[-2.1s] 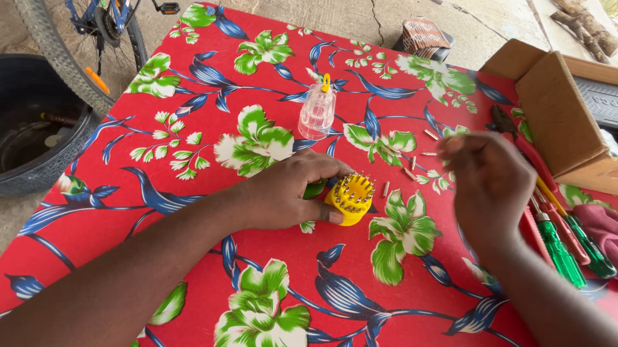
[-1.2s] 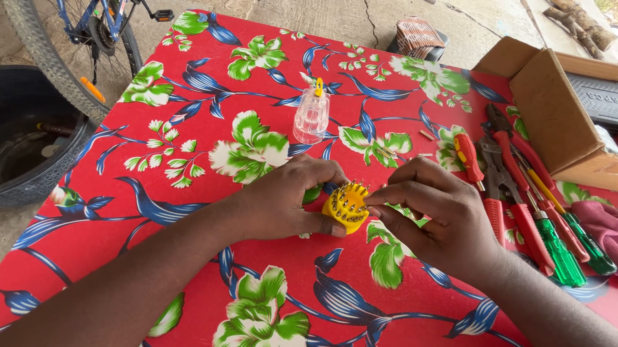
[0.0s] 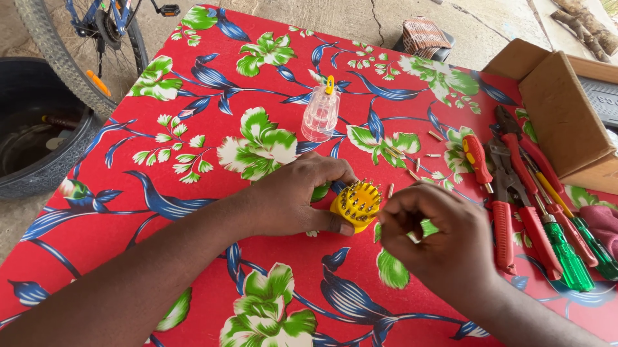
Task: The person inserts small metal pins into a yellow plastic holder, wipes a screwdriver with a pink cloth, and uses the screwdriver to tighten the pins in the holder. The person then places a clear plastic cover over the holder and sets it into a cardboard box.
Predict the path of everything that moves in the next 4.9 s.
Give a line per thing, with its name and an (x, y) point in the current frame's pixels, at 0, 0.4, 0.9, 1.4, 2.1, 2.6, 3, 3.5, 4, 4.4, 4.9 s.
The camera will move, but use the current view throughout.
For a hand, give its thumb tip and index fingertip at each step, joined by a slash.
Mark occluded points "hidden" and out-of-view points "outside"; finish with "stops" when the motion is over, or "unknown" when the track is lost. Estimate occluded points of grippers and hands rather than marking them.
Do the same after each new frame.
small metal bit: (433, 155) (433, 155) (433, 155) (433, 155) (433, 155) (433, 155) (430, 162) (382, 214) (378, 211) hidden hidden
right hand: (385, 223)/(394, 216) (394, 210)/(400, 206) (388, 210)/(396, 206) (405, 197)/(406, 186) (379, 218)/(395, 207) (453, 160)/(451, 149) (435, 174)/(435, 165) (399, 219)/(393, 209) (392, 220)/(392, 207) (428, 175)/(427, 167) (396, 202)/(399, 179)

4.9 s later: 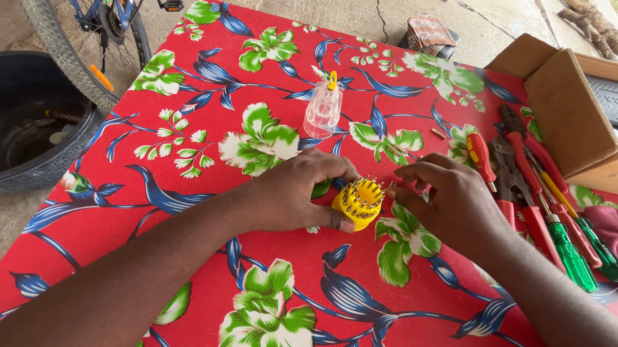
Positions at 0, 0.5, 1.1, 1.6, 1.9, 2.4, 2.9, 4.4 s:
small metal bit: (414, 174) (414, 174) (414, 174) (414, 174) (414, 174) (414, 175) (396, 195) (381, 212)
right hand: (395, 199)/(398, 176) (388, 202)/(394, 189) (392, 217)/(393, 205) (420, 186)/(416, 182) (429, 164)/(424, 136) (411, 188)/(403, 161) (425, 203)/(401, 196) (393, 219)/(393, 205)

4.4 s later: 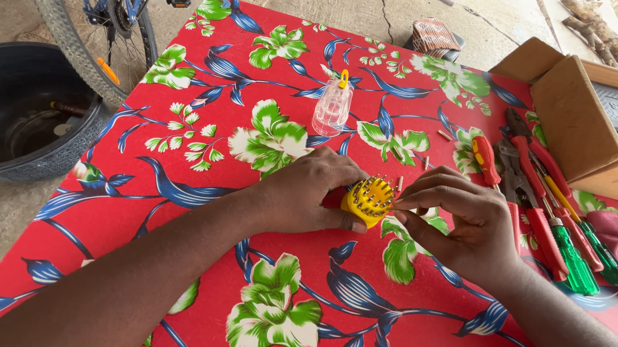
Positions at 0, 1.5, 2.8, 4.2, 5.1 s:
right hand: (401, 216)/(401, 203) (436, 178)/(431, 168) (433, 178)/(436, 166) (440, 189)/(434, 176) (401, 214)/(400, 201)

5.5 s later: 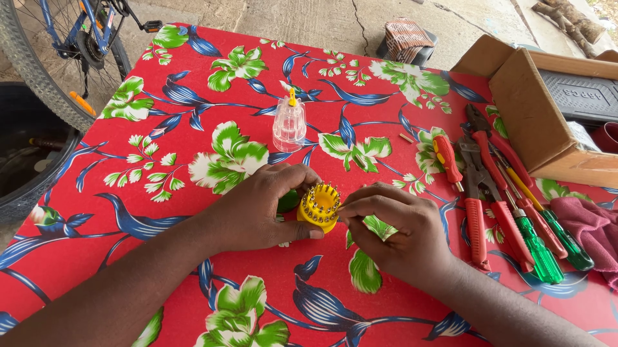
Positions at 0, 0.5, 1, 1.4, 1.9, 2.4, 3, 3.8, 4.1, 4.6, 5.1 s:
small metal bit: (363, 191) (363, 191) (363, 191) (363, 191) (363, 191) (363, 191) (363, 191) (352, 206) (348, 199) (340, 202) hidden
small metal bit: hidden hidden (354, 161) (375, 185) (359, 192) (341, 208) hidden hidden hidden hidden hidden
left hand: (321, 239)/(315, 190) (319, 238)/(320, 189) (321, 239)/(321, 191) (319, 240)/(323, 190) (317, 240)/(324, 194) (316, 241)/(324, 193) (315, 240)/(324, 195) (316, 240)/(325, 195) (311, 232)/(332, 181) (317, 240)/(330, 181) (320, 239)/(328, 178)
right hand: (353, 222)/(347, 212) (434, 148)/(430, 132) (388, 182)/(358, 161) (388, 198)/(389, 187) (371, 198)/(364, 187) (352, 221)/(350, 209) (398, 176)/(396, 162) (358, 211)/(367, 201) (358, 207)/(360, 197) (352, 214)/(354, 201) (374, 206)/(362, 195)

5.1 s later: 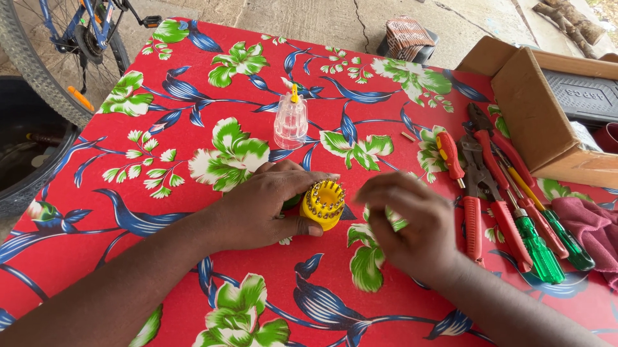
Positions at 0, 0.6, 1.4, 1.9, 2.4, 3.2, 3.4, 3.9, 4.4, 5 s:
yellow plastic bit holder: (323, 204) (321, 204) (321, 204) (321, 204) (321, 205) (324, 203) (324, 203) (324, 203) (323, 200) (332, 195)
clear plastic cover with yellow loop: (291, 120) (291, 120) (291, 120) (291, 120) (291, 120) (291, 120) (291, 120) (304, 113) (291, 134) (330, 146)
small metal bit: (408, 136) (382, 162) (345, 199) (343, 198) (343, 196) hidden hidden hidden hidden hidden
left hand: (322, 237)/(330, 175) (319, 236)/(327, 179) (319, 235)/(327, 177) (320, 236)/(330, 182) (320, 236)/(329, 181) (295, 150)/(279, 117) (296, 141)/(269, 84) (316, 105)/(309, 103) (291, 109)/(295, 111) (327, 147)/(329, 102)
right hand: (376, 204)/(365, 193) (380, 198)/(374, 188) (355, 205)/(362, 194) (351, 209)/(355, 197) (360, 209)/(354, 199) (374, 204)/(360, 170) (357, 219)/(352, 164) (327, 238)/(348, 157) (324, 227)/(337, 169) (330, 222)/(344, 177)

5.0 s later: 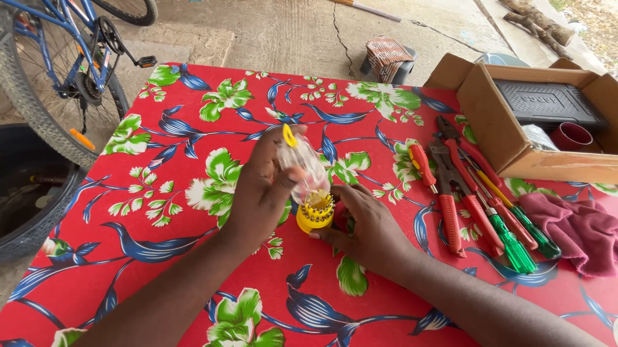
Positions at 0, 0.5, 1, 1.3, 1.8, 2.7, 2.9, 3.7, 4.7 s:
yellow plastic bit holder: (315, 212) (316, 212) (319, 213) (319, 213) (319, 213) (318, 167) stops
clear plastic cover with yellow loop: (302, 169) (303, 170) (263, 155) (269, 156) (274, 160) stops
red and yellow screwdriver handle: (422, 165) (422, 165) (418, 159) (415, 155) (397, 154) (389, 168) (358, 199) (357, 205) hidden
pink cloth: (572, 229) (572, 229) (572, 229) (572, 229) (572, 229) (572, 229) (572, 229) outside (373, 264)
left hand: (297, 171)/(300, 130) (304, 173)/(296, 127) (249, 133)/(245, 133) (279, 143)/(262, 123) (273, 152)/(252, 130) (326, 190)/(299, 198) (366, 232)/(350, 214) (358, 226)/(356, 210) (349, 244)/(364, 235)
right hand: (314, 238)/(324, 195) (316, 238)/(324, 195) (412, 167)/(421, 140) (417, 170)/(420, 147) (394, 172)/(404, 142) (386, 176)/(398, 147) (360, 199)/(364, 180) outside (373, 269)/(367, 233)

